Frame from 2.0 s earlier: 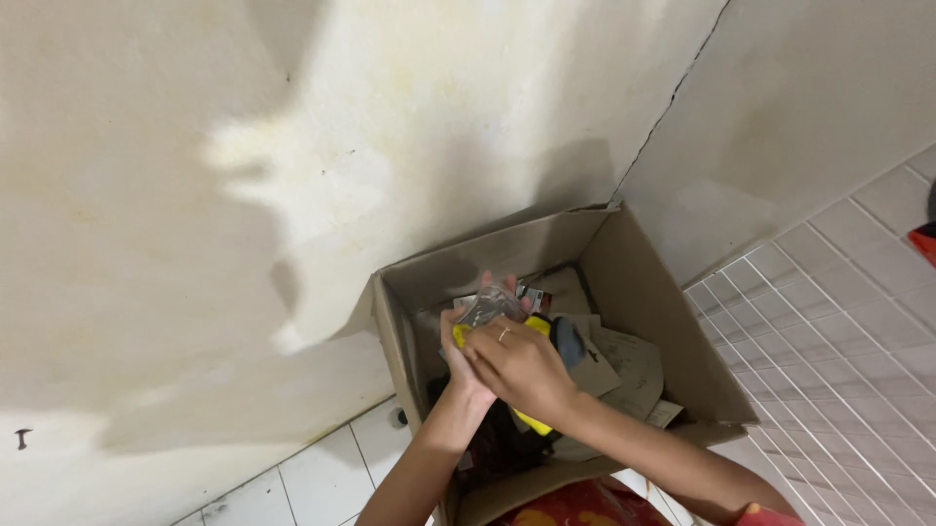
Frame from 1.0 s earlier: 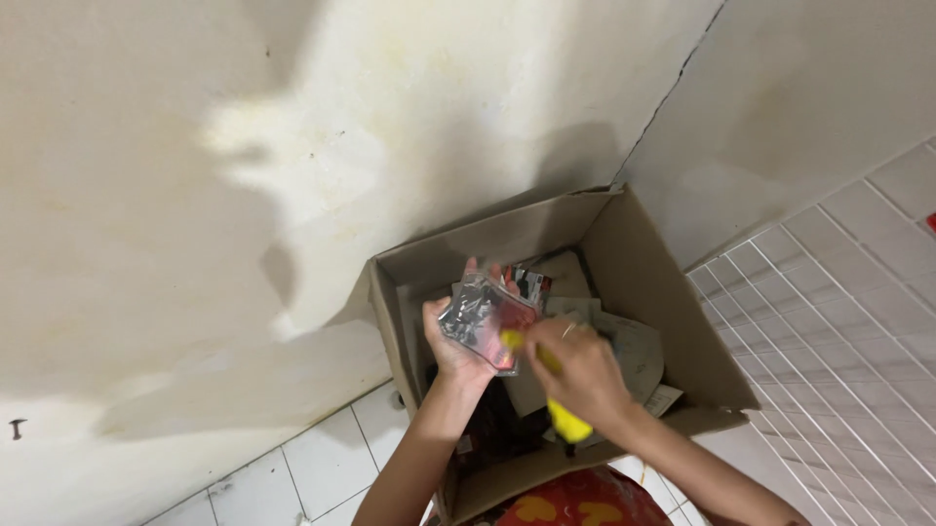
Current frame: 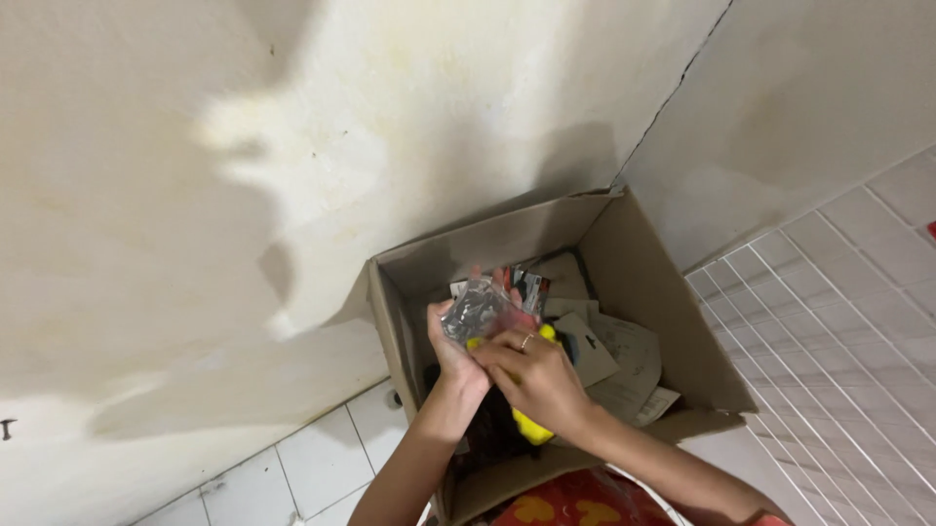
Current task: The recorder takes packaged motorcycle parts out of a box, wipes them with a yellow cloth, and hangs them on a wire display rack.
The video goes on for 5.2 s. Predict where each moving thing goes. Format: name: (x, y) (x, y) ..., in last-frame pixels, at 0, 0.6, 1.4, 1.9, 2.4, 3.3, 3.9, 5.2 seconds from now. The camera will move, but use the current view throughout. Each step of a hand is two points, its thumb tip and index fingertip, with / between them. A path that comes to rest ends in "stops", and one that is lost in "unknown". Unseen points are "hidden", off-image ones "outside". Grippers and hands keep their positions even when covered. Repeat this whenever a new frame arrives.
clear packet of metal parts with red header: (487, 317) (481, 323) (487, 305) (500, 325) (501, 326) (513, 344) (511, 327) (485, 318)
yellow cloth: (529, 400) (536, 338) (535, 327) (569, 359) (555, 365) (568, 343) (557, 401) (552, 329)
left hand: (448, 305)/(473, 267) (451, 295)/(471, 263) (465, 290)/(486, 263) (483, 289)/(496, 267) (467, 280)/(495, 269) (490, 285)/(526, 273) (479, 281)/(518, 266) (460, 294)/(489, 262)
right hand: (492, 355)/(477, 352) (496, 313)/(483, 307) (473, 333)/(474, 343) (515, 359)/(530, 377) (510, 307)/(517, 314) (524, 332)/(539, 344) (509, 369)/(529, 383) (512, 316)/(508, 300)

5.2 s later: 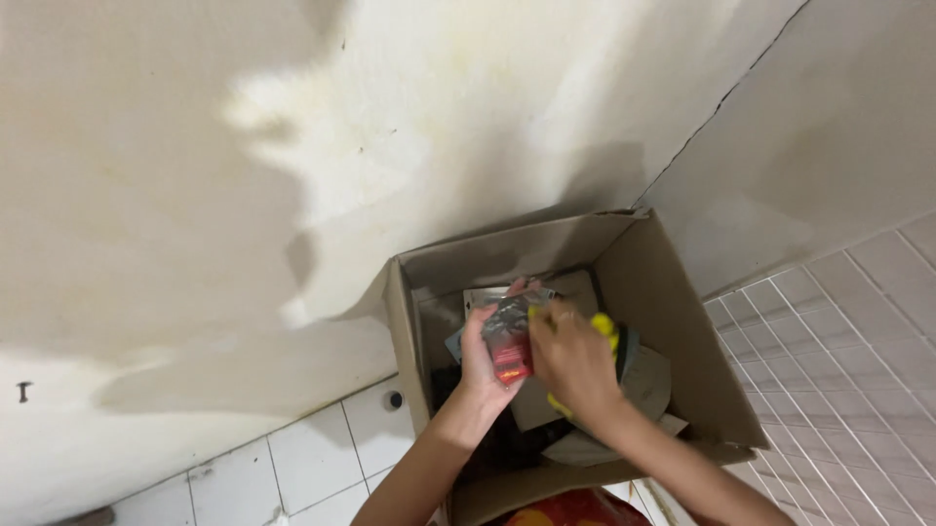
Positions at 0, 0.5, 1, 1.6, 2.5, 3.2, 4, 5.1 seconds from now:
clear packet of metal parts with red header: (513, 335) (507, 327) (523, 341) (563, 357) (547, 345) (535, 363) (536, 353) (516, 344)
yellow cloth: (581, 354) (536, 432) (586, 422) (626, 429) (599, 360) (604, 393) (600, 384) (585, 378)
left hand: (491, 308)/(522, 280) (479, 308)/(508, 280) (490, 307)/(522, 289) (536, 342)/(592, 307) (534, 318)/(555, 274) (497, 313)/(543, 306) (513, 309)/(571, 310) (476, 302)/(528, 279)
right hand: (541, 336)/(539, 320) (518, 396)/(517, 396) (561, 392)/(562, 357) (610, 354)/(603, 336) (569, 323)/(571, 300) (588, 358)/(580, 328) (555, 391)/(541, 373) (570, 362)/(566, 333)

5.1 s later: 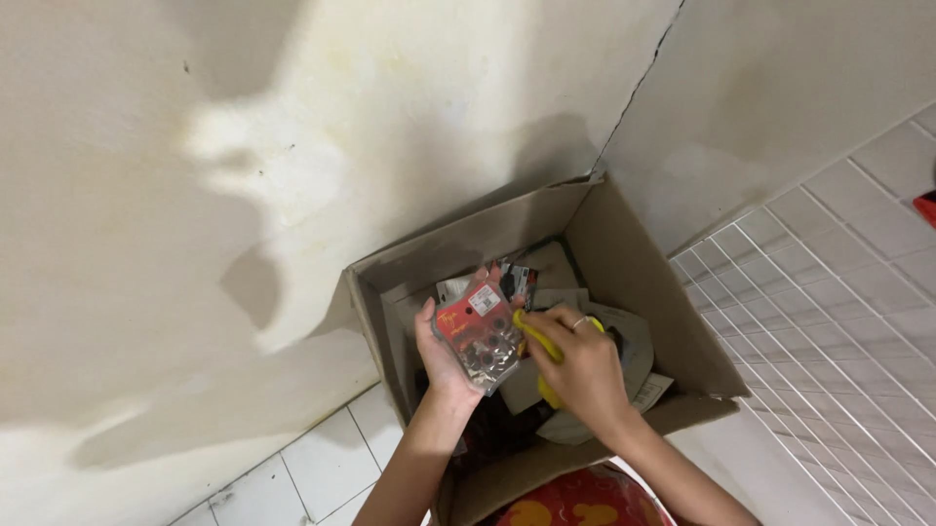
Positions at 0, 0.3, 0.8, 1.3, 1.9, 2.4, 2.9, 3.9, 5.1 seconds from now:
clear packet of metal parts with red header: (480, 336) (486, 333) (480, 331) (473, 336) (490, 328) (493, 341) (480, 330) (507, 345) (497, 352)
yellow cloth: (548, 358) (512, 424) (550, 376) (553, 373) (541, 342) (535, 343) (566, 406) (550, 378) (584, 354)
left hand: (432, 302)/(482, 269) (433, 300)/(480, 266) (430, 301)/(477, 265) (423, 306)/(470, 269) (457, 307)/(513, 282) (468, 298)/(518, 289) (434, 299)/(481, 260) (472, 293)/(534, 280) (446, 306)/(512, 283)
right hand: (533, 344)/(522, 317) (493, 411)/(478, 396) (530, 358)/(517, 342) (537, 362)/(529, 339) (487, 368)/(468, 357) (501, 307)/(495, 293) (534, 356)/(522, 344) (521, 344)/(512, 339) (560, 328)/(553, 306)

